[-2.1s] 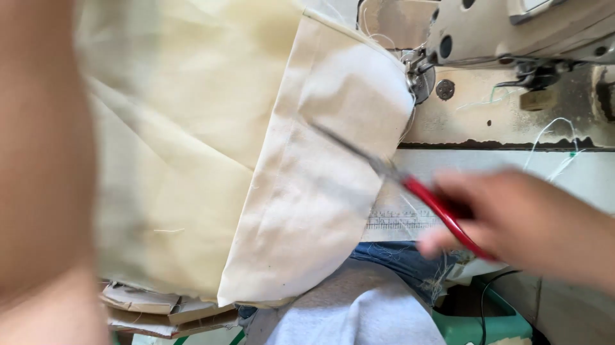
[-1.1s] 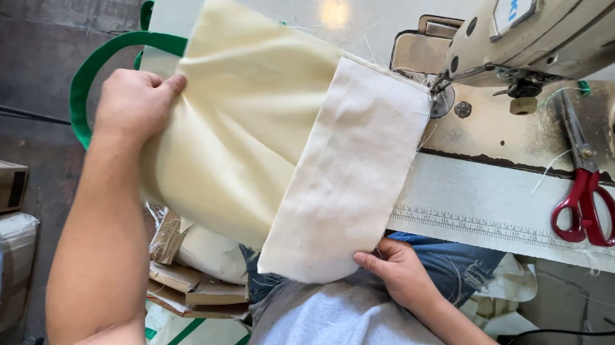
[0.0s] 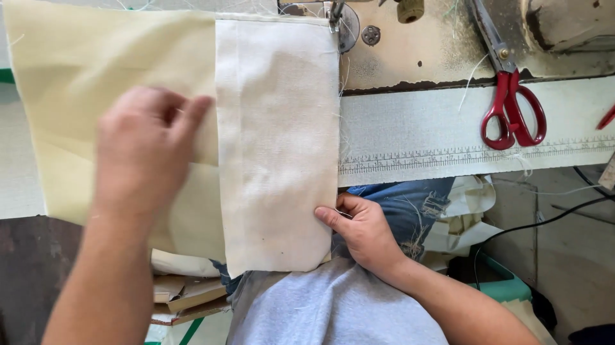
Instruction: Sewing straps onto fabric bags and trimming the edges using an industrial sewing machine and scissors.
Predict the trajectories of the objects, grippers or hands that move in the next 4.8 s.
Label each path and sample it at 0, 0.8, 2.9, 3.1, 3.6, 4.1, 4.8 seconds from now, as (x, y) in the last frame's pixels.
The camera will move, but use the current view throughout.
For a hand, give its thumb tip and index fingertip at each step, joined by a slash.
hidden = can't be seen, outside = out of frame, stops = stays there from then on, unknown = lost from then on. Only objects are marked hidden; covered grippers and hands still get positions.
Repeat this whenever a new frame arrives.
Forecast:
red-handled scissors: (506, 75) (506, 75) (499, 82) (491, 85) (238, 94) (454, 123) (477, 64)
pale yellow and white fabric bag: (197, 139) (192, 134) (106, 154) (97, 152) (99, 144) (111, 138) (131, 126)
left hand: (202, 97)/(189, 114) (324, 95)/(319, 55) (212, 50)/outside (211, 79)/(194, 33) (210, 89)/(191, 50) unknown
right hand: (319, 211)/(314, 209) (323, 212)/(316, 206) (497, 143)/(517, 113) (497, 138)/(501, 125) (271, 95)/(292, 155) (446, 162)/(463, 169) (301, 177)/(284, 129)

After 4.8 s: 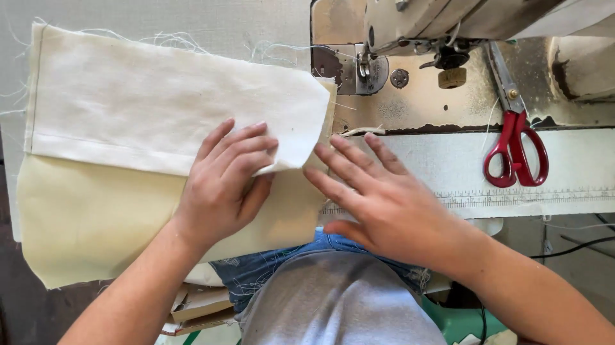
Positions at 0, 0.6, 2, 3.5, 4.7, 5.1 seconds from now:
pale yellow and white fabric bag: (173, 163) (161, 162) (184, 155) (192, 154) (187, 158) (203, 167)
left hand: (273, 171)/(271, 167) (282, 159)/(277, 97) (134, 105)/(92, 57) (130, 103)/(91, 56) (312, 135)/(333, 112) (337, 149)/(349, 102)
right hand: (331, 215)/(318, 168) (312, 116)/(320, 83) (348, 109)/(355, 111) (346, 113)/(341, 100) (327, 185)/(326, 186) (346, 188)/(333, 156)

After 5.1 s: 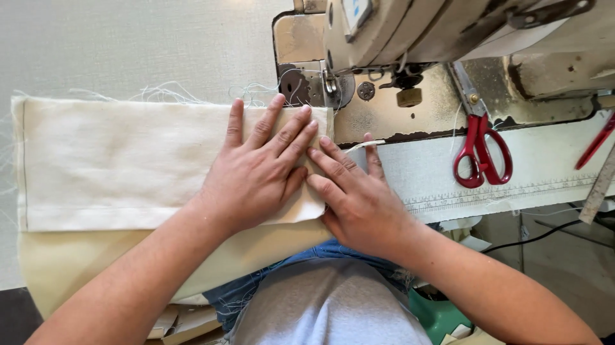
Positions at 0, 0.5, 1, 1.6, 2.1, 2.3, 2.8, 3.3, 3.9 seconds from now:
pale yellow and white fabric bag: (173, 201) (189, 197) (197, 198) (197, 195) (206, 193) (210, 193) (221, 188) (199, 191) (207, 194)
left hand: (309, 169)/(317, 123) (321, 148)/(324, 99) (328, 155)/(325, 95) (333, 155)/(319, 88) (314, 176)/(313, 181) (320, 181)/(322, 183) (166, 142)/(108, 87) (325, 198)/(330, 181) (332, 217)/(335, 181)
right hand: (322, 207)/(306, 176) (329, 181)/(323, 160) (357, 187)/(357, 138) (579, 141)/(594, 121) (330, 259)/(324, 247) (328, 264)/(323, 254) (327, 254)/(322, 246) (326, 259)/(320, 252) (562, 131)/(576, 122)

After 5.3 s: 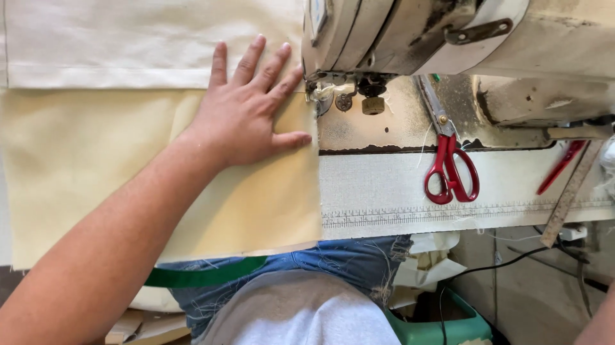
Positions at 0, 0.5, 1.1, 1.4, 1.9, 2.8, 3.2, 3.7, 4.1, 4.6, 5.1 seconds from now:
red-handled scissors: (446, 137) (446, 137) (446, 137) (442, 172) (333, 269) (308, 266) (323, 263) (317, 253) (312, 232) (298, 206) (330, 202)
pale yellow and white fabric bag: (163, 115) (155, 119) (107, 202) (125, 232) (151, 237) (149, 240) (154, 237) (156, 233) (152, 232) (151, 234) (135, 260)
left hand: (317, 135)/(306, 63) (315, 144)/(304, 59) (264, 166)/(235, 99) (273, 186)/(246, 103) (281, 209)/(248, 126) (281, 232)/(239, 146) (287, 234)/(237, 146) (292, 234)/(233, 146) (281, 228)/(231, 145) (275, 215)/(231, 145) (268, 251)/(248, 175)

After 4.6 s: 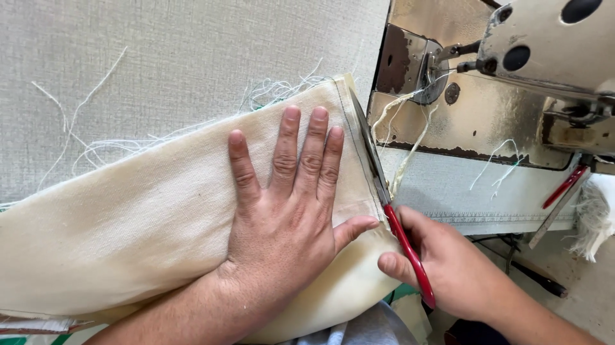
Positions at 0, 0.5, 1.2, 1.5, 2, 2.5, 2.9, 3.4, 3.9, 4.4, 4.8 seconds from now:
red-handled scissors: (388, 207) (433, 210) (412, 218) (410, 209) (518, 157) (539, 127) stops
pale yellow and white fabric bag: (211, 230) (177, 259) (100, 251) (101, 256) (112, 230) outside hidden hidden hidden hidden hidden
white bag with green straps: hidden hidden hidden hidden hidden hidden hidden outside (283, 246) (311, 219) (328, 211)
trimmed fabric strips: (394, 177) (394, 177) (394, 177) (394, 177) (394, 177) (418, 121) (448, 113) (477, 105) (501, 99) stops
left hand: (385, 223)/(341, 123) (350, 255)/(349, 165) (289, 282)/(320, 232) (294, 284)/(322, 235) outside outside (363, 311)/(385, 252) (170, 150)/(32, 113) (327, 236)/(320, 161) (402, 208)/(415, 135) (407, 210)/(434, 132)
right hand: (377, 256)/(370, 236) (441, 261)/(435, 259) (432, 271)/(450, 252) (422, 260)/(466, 237) (500, 199)/(511, 194) (374, 217)/(377, 164) (441, 103)/(461, 102) (350, 270)/(354, 226) (363, 253)/(376, 204) (414, 189)/(443, 130) (460, 151)/(546, 116)

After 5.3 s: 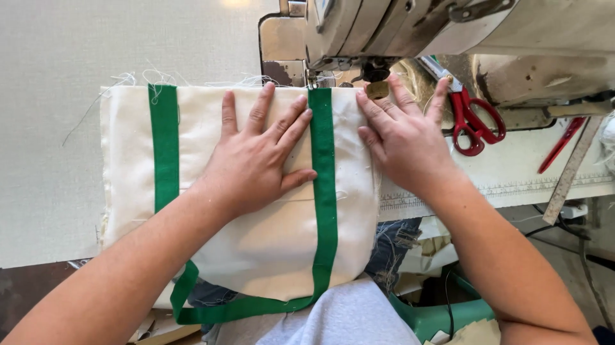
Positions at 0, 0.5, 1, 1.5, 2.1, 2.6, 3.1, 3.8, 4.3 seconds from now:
white bag with green straps: (240, 192) (243, 182) (244, 187) (243, 185) (242, 181) (245, 176) (240, 166) (240, 140) (242, 121)
left hand: (319, 175)/(311, 109) (322, 166)/(314, 98) (323, 172)/(315, 99) (323, 170)/(319, 101) (321, 168)/(319, 100) (316, 170)/(311, 122) (319, 170)/(313, 116) (316, 130)/(308, 74) (316, 100)/(304, 53)
right hand: (352, 134)/(354, 93) (323, 137)/(319, 89) (324, 139)/(322, 86) (533, 125)/(562, 106) (545, 123)/(560, 104) (323, 222)/(320, 184) (322, 216)/(320, 172) (321, 182)/(318, 132) (321, 156)/(318, 103)

